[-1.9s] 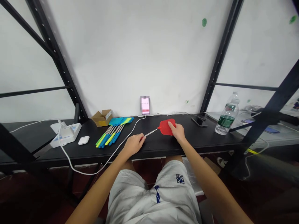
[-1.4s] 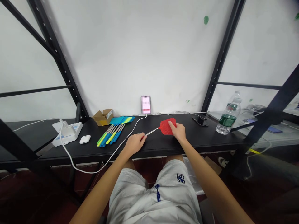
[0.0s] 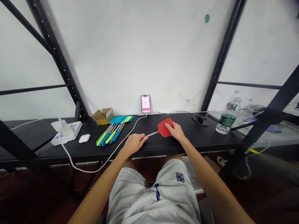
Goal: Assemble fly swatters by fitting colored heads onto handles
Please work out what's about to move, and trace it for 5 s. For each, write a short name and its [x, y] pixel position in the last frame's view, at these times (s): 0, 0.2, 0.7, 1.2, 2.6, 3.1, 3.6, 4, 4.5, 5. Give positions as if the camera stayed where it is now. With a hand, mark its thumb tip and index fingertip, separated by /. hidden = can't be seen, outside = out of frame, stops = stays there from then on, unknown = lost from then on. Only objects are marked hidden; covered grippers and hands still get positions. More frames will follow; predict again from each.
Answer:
red fly swatter head: [166, 128] [165, 128] [164, 123] [163, 122] [173, 122] [181, 120] [179, 120] stops
telescopic metal rod: [152, 134] [151, 134] [150, 132] [149, 130] [155, 132] [157, 132] stops
left hand: [148, 138]/[143, 142] [147, 138]/[143, 142] [146, 136]/[144, 139] [144, 135]/[144, 137] [150, 137]/[150, 141] [145, 139]/[143, 144] stops
right hand: [167, 124]/[167, 127] [166, 125]/[166, 127] [170, 123]/[171, 127] [170, 123]/[171, 128] [158, 125]/[164, 131] [166, 121]/[172, 128] [172, 119]/[175, 125] [172, 121]/[172, 125] [167, 121]/[167, 127] [171, 120]/[173, 126]

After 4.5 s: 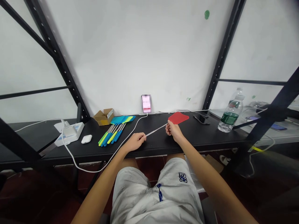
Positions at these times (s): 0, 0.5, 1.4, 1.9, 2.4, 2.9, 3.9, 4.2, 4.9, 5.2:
red fly swatter head: [178, 118] [179, 119] [166, 120] [122, 108] [122, 119] [121, 119] [118, 120] [117, 119] [151, 111] [172, 120]
telescopic metal rod: [157, 129] [158, 130] [150, 130] [112, 121] [111, 128] [110, 128] [109, 129] [109, 129] [137, 123] [154, 132]
left hand: [146, 137]/[145, 142] [146, 138]/[145, 142] [144, 135]/[143, 139] [108, 129]/[109, 127] [110, 131]/[107, 132] unknown
right hand: [167, 120]/[168, 126] [171, 119]/[174, 125] [159, 124]/[160, 130] [156, 129]/[158, 133] [155, 130]/[157, 134] [155, 130]/[157, 135] [155, 130]/[157, 135] [155, 130]/[157, 135] [156, 127]/[154, 130] [159, 124]/[157, 129]

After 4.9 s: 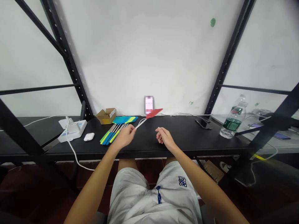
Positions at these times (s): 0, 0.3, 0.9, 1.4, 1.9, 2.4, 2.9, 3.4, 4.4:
red fly swatter head: [154, 113] [175, 123] [189, 125] [181, 122] [171, 124] [167, 127] [160, 130] [159, 129] [167, 130]
telescopic metal rod: [140, 124] [156, 133] [162, 130] [156, 133] [154, 137] [149, 135] [135, 143] stops
red handle grip: hidden hidden [141, 139] [133, 135] [134, 138] stops
left hand: [135, 130]/[135, 132] [153, 138]/[151, 141] [146, 136]/[147, 137] [144, 135]/[147, 134] [153, 140]/[153, 140] [149, 137]/[149, 138] [149, 136]/[149, 138] [149, 137]/[148, 139] [146, 136]/[145, 138]
right hand: [159, 129]/[156, 132] [162, 126]/[159, 131] [176, 122]/[172, 127] [167, 124]/[166, 129] [159, 127]/[156, 135] [164, 127]/[164, 132] [159, 130]/[159, 136] [160, 128]/[163, 133] [169, 128]/[173, 128]

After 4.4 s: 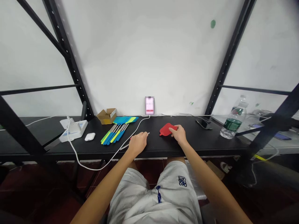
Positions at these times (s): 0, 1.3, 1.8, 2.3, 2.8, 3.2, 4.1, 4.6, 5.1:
telescopic metal rod: [135, 141] [140, 141] [150, 135] [158, 130] [166, 125] [162, 132] stops
red handle grip: [136, 137] [136, 137] [138, 136] [140, 135] [142, 132] [146, 137] stops
left hand: [147, 135]/[146, 138] [152, 138]/[152, 137] [149, 138]/[146, 128] [139, 135]/[141, 135] [142, 133]/[144, 131] [149, 136]/[150, 135] [150, 137]/[150, 138] stops
right hand: [170, 128]/[174, 127] [156, 133]/[155, 137] unknown

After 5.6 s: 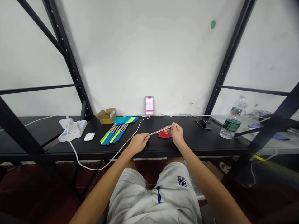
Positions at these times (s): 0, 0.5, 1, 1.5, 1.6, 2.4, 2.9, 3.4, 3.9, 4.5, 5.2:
red fly swatter head: [166, 133] [166, 133] [166, 133] [166, 133] [166, 133] [166, 133] [165, 133] [159, 141] [158, 139] [162, 135] [173, 122]
telescopic metal rod: [160, 131] [157, 132] [156, 133] [156, 133] [156, 133] [154, 133] [153, 129] [153, 128] [157, 128] stops
left hand: [149, 137]/[150, 138] [150, 137]/[151, 138] [151, 138]/[150, 138] [152, 138]/[148, 141] [152, 137]/[147, 141] [150, 137]/[146, 143] [148, 135]/[144, 139] [147, 135]/[144, 138] [151, 134]/[148, 141] [152, 132]/[150, 141] [154, 134]/[155, 135]
right hand: [173, 122]/[170, 127] [165, 125]/[164, 132] [162, 127]/[161, 134] [162, 127]/[162, 134] [162, 127]/[162, 134] [162, 128]/[161, 132] [159, 137]/[160, 132] [158, 158]/[153, 140] [158, 140]/[153, 139] [161, 129]/[165, 124] [166, 124]/[166, 127]

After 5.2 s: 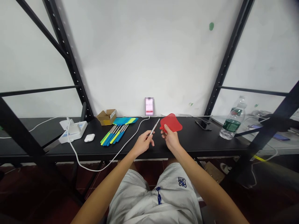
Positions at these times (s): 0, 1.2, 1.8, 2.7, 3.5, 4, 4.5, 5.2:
red fly swatter head: [171, 123] [172, 123] [169, 123] [170, 123] [180, 122] [177, 125] [176, 124] [165, 126]
telescopic metal rod: [155, 126] [158, 134] [156, 135] [156, 134] [157, 130] [156, 132] [155, 131] [152, 133]
left hand: [154, 135]/[155, 136] [154, 141]/[154, 144] [154, 140]/[153, 143] [152, 140]/[152, 144] [144, 136]/[145, 137] [142, 136]/[143, 137] [142, 136]/[143, 137] [146, 137]/[148, 138]
right hand: [165, 125]/[165, 127] [165, 125]/[164, 128] [160, 128]/[159, 130] [161, 128]/[163, 131] [178, 121]/[179, 123] [181, 125]/[181, 124] [179, 124]/[180, 122] [169, 127]/[169, 123]

